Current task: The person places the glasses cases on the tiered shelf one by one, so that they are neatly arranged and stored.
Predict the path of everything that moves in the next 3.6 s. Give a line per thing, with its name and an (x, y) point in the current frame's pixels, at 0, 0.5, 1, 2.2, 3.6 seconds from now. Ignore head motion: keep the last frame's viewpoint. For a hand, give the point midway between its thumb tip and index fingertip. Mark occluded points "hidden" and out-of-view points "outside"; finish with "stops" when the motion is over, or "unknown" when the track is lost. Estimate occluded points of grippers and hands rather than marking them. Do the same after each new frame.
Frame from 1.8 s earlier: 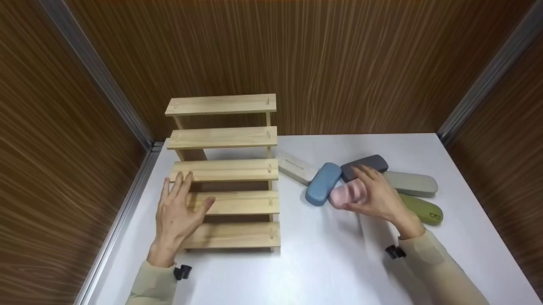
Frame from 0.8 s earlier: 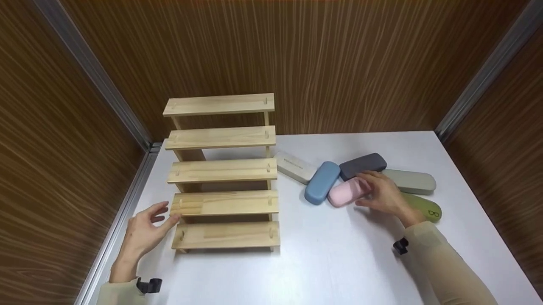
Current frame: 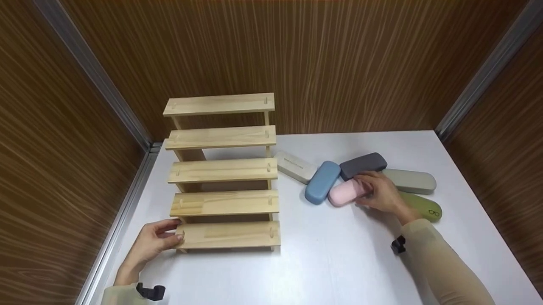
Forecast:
pink glasses case: (350, 191) (350, 192) (351, 193) (353, 175) (323, 127)
right hand: (360, 187) (360, 187) (362, 188) (365, 175) (337, 129)

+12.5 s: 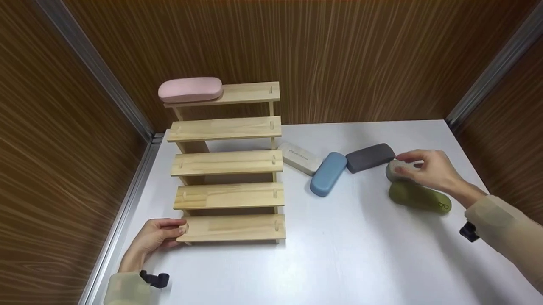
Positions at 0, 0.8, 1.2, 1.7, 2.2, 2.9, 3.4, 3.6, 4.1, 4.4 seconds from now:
olive green glasses case: (420, 197) (420, 197) (418, 197) (417, 196) (416, 196) (406, 181) (393, 169) (386, 165) (371, 154) (363, 143)
right hand: (399, 162) (414, 191) (420, 195) (420, 196) (418, 194) (410, 181) (397, 170) (391, 166) (378, 155) (370, 144)

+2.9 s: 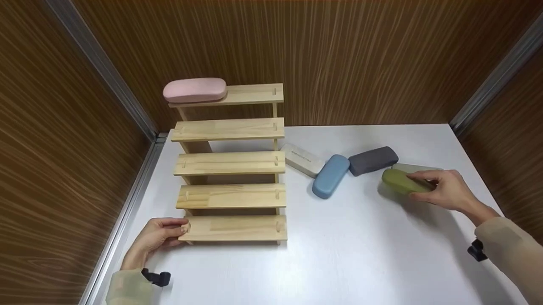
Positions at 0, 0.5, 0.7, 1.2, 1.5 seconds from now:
olive green glasses case: (409, 184) (396, 172) (389, 167) (374, 157) (366, 145)
right hand: (413, 184) (401, 173) (394, 168) (381, 157) (373, 146)

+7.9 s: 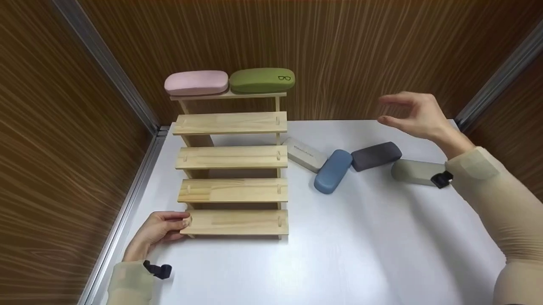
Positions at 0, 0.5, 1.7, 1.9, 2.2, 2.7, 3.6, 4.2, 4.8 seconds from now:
pale gray-green glasses case: (420, 173) (420, 173) (420, 173) (421, 172) (420, 172) (420, 174) (419, 163) (410, 158) (390, 156)
right hand: (383, 110) (416, 133) (421, 170) (422, 171) (425, 174) (426, 173) (427, 165) (419, 160) (400, 158)

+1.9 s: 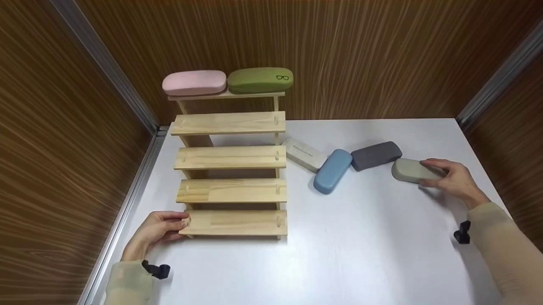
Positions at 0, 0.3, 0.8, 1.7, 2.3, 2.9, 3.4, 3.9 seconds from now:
pale gray-green glasses case: (421, 172) (420, 172) (420, 174) (419, 163) (410, 158) (389, 156) (370, 150) (347, 142)
right hand: (422, 171) (426, 174) (426, 173) (428, 165) (419, 159) (400, 157) (381, 151) (357, 144)

